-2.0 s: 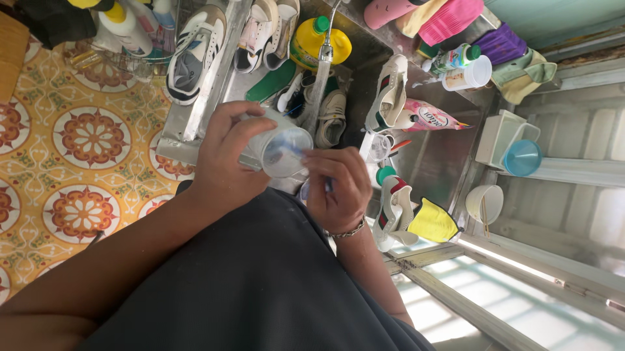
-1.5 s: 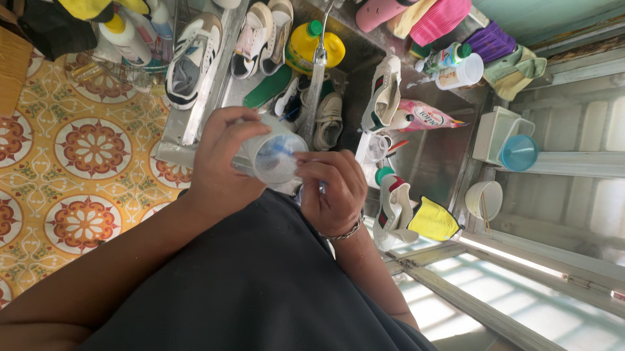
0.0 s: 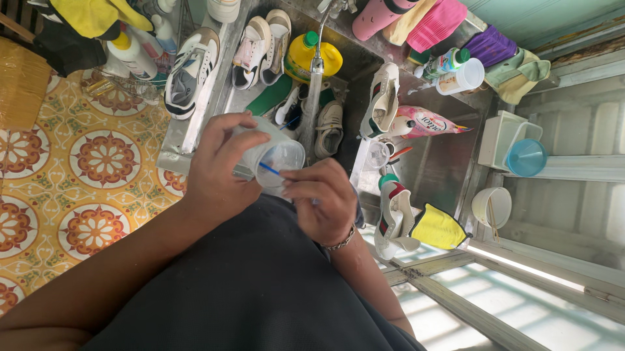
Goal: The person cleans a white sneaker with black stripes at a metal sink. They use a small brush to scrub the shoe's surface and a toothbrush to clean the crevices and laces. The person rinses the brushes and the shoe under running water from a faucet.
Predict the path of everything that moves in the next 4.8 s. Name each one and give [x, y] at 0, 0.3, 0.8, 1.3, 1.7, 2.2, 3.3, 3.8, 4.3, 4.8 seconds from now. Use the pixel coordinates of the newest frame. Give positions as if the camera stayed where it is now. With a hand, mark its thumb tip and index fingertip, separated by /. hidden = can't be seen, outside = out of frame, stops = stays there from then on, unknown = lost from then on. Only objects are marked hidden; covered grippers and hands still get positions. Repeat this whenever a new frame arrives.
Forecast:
translucent plastic cup: [270, 156] [271, 158] [267, 156] [263, 157] [258, 153] [260, 151] [257, 156] stops
thin blue-handled brush: [273, 172] [289, 166] [287, 166] [277, 165] [260, 170] [267, 166] [274, 165] [279, 155] [281, 158] [289, 158]
left hand: [264, 168]/[264, 136] [266, 170]/[264, 137] [265, 171]/[260, 136] [269, 163]/[251, 135] [268, 161]/[245, 132] [256, 165]/[251, 137] [257, 167]/[244, 135] [260, 166]/[243, 135] [263, 170]/[248, 139] [259, 167]/[251, 139]
right hand: [292, 183]/[292, 190] [305, 177]/[304, 186] [303, 174]/[298, 180] [284, 174]/[290, 187] [270, 187]/[278, 198] [282, 181]/[282, 190] [283, 178]/[284, 187] [285, 163]/[289, 178] [278, 171]/[290, 188] [298, 165]/[301, 183]

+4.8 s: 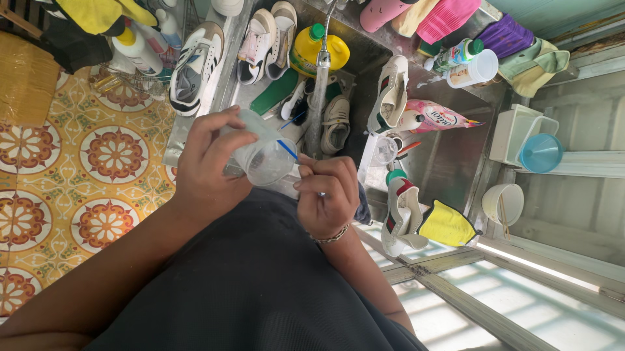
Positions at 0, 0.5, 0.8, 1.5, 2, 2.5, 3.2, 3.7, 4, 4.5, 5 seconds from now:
thin blue-handled brush: [292, 154] [288, 157] [286, 152] [281, 162] [263, 166] [275, 161] [280, 150] [264, 164] [260, 168] [266, 171] [272, 170]
left hand: [262, 162]/[253, 134] [262, 164]/[250, 137] [265, 162]/[247, 135] [264, 165]/[247, 136] [266, 165]/[245, 135] [255, 163]/[252, 138] [255, 163]/[248, 132] [259, 166]/[246, 133] [262, 165]/[245, 132] [251, 167]/[253, 138] [248, 164]/[255, 138]
right hand: [301, 161]/[304, 180] [293, 162]/[300, 181] [294, 163]/[298, 181] [280, 177]/[292, 196] [267, 187]/[284, 201] [285, 174]/[294, 193] [285, 168]/[294, 187] [271, 182]/[288, 198] [276, 177]/[286, 193] [276, 179]/[286, 196] [281, 177]/[290, 195]

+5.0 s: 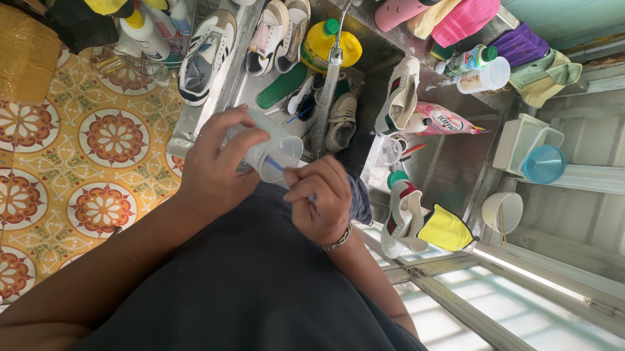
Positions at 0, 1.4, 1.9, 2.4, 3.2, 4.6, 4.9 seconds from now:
translucent plastic cup: [270, 148] [258, 150] [255, 154] [240, 158] [209, 163] hidden hidden
thin blue-handled brush: [278, 167] [274, 151] [281, 152] [249, 148] [218, 163] [351, 145] [345, 146]
white sneaker with black stripes: [206, 57] [206, 57] [206, 57] [206, 57] [206, 57] [291, 82] [306, 86]
left hand: [253, 160]/[262, 133] [269, 165]/[246, 130] [261, 168]/[247, 135] [245, 167]/[224, 141] [228, 171]/[197, 147] [272, 163]/[265, 117] [288, 176]/[278, 128]
right hand: [287, 175]/[295, 193] [278, 172]/[293, 193] [288, 170]/[296, 190] [261, 159]/[263, 169] [233, 175]/[224, 172] [381, 144]/[381, 135] [382, 136]/[379, 129]

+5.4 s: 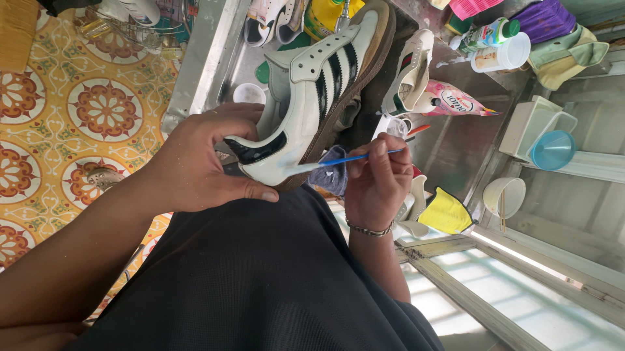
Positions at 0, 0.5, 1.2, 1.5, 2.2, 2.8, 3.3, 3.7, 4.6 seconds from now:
thin blue-handled brush: [344, 160] [360, 141] [207, 129] [209, 126] [254, 129] [262, 148] [270, 142] [279, 110] [232, 120]
white sneaker with black stripes: [312, 96] [305, 92] [83, 98] [64, 103] [132, 85] [179, 113] [185, 115] [134, 91] [80, 97]
left hand: [273, 201]/[270, 145] [265, 199]/[257, 146] [140, 167]/[101, 132] [124, 173]/[92, 140] [148, 191]/[138, 147] [172, 216]/[160, 166] [183, 213]/[170, 161] [154, 194]/[140, 144] [124, 188]/[99, 143]
right hand: [382, 148]/[383, 139] [400, 141]/[404, 135] [208, 130]/[209, 125] [210, 121]/[214, 115] [285, 123]/[282, 119] [292, 138]/[291, 135] [302, 134]/[304, 130] [306, 111]/[307, 106] [244, 114]/[247, 110]

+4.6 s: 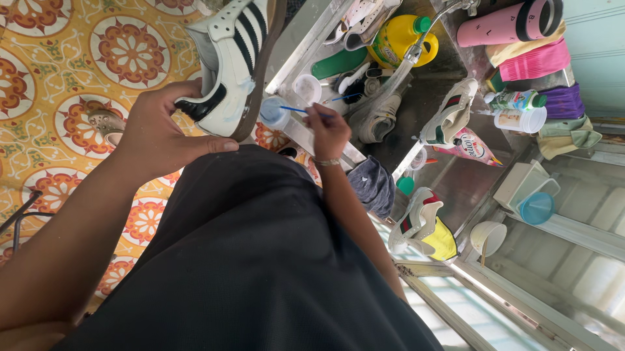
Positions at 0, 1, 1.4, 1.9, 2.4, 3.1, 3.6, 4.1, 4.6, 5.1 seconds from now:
thin blue-handled brush: [297, 110] [358, 144] [356, 142] [320, 119] [295, 103] [449, 146] [489, 150] [495, 160] [491, 163] [579, 142]
white sneaker with black stripes: [237, 54] [322, 100] [320, 98] [268, 36] [279, 41] [330, 113] [342, 129] [344, 137] [343, 139] [343, 132]
left hand: [235, 149]/[221, 99] [277, 192]/[278, 140] [274, 192]/[276, 142] [253, 144]/[238, 95] [239, 148]/[216, 119] [239, 159]/[227, 150] [253, 171]/[238, 159] [254, 174]/[240, 164] [256, 179]/[237, 166] [271, 195]/[255, 164]
right hand: [312, 109]/[314, 106] [386, 144]/[384, 140] [390, 146]/[389, 143] [288, 102]/[288, 98] [305, 99]/[307, 98] [501, 143]/[504, 138] [537, 152]/[539, 150] [546, 153]/[544, 158] [549, 155]/[550, 160] [594, 202]/[608, 171]

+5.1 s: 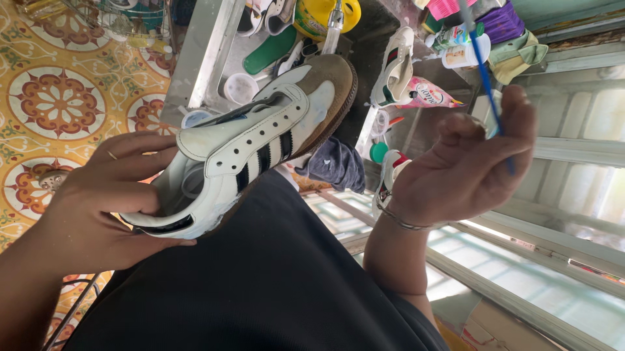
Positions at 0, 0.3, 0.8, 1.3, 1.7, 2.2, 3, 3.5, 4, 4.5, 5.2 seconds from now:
thin blue-handled brush: [486, 83] [445, 99] [423, 107] [420, 126] [388, 133] [226, 121] [278, 99] [337, 92] [335, 85] [297, 80] [248, 99]
white sneaker with black stripes: [249, 146] [254, 142] [254, 138] [254, 126] [238, 97] [124, 87] [180, 108] [236, 83] [218, 65] [195, 61] [119, 53]
left hand: [190, 240]/[158, 216] [195, 241]/[166, 220] [199, 228]/[164, 216] [189, 212]/[166, 209] [197, 191]/[166, 187] [161, 192]/[123, 163] [215, 217]/[167, 217] [249, 202]/[211, 224] [192, 199]/[177, 220] [166, 196]/[147, 212] [125, 179]/[110, 196]
right hand: [516, 144]/[522, 106] [339, 137]/[370, 98] [321, 143]/[328, 115] [338, 172]/[371, 139] [361, 161]/[376, 137] [238, 120]/[235, 107] [308, 91]/[306, 79] [398, 64]/[389, 39] [400, 56]/[395, 36] [361, 50]/[354, 23] [263, 89]/[263, 83]

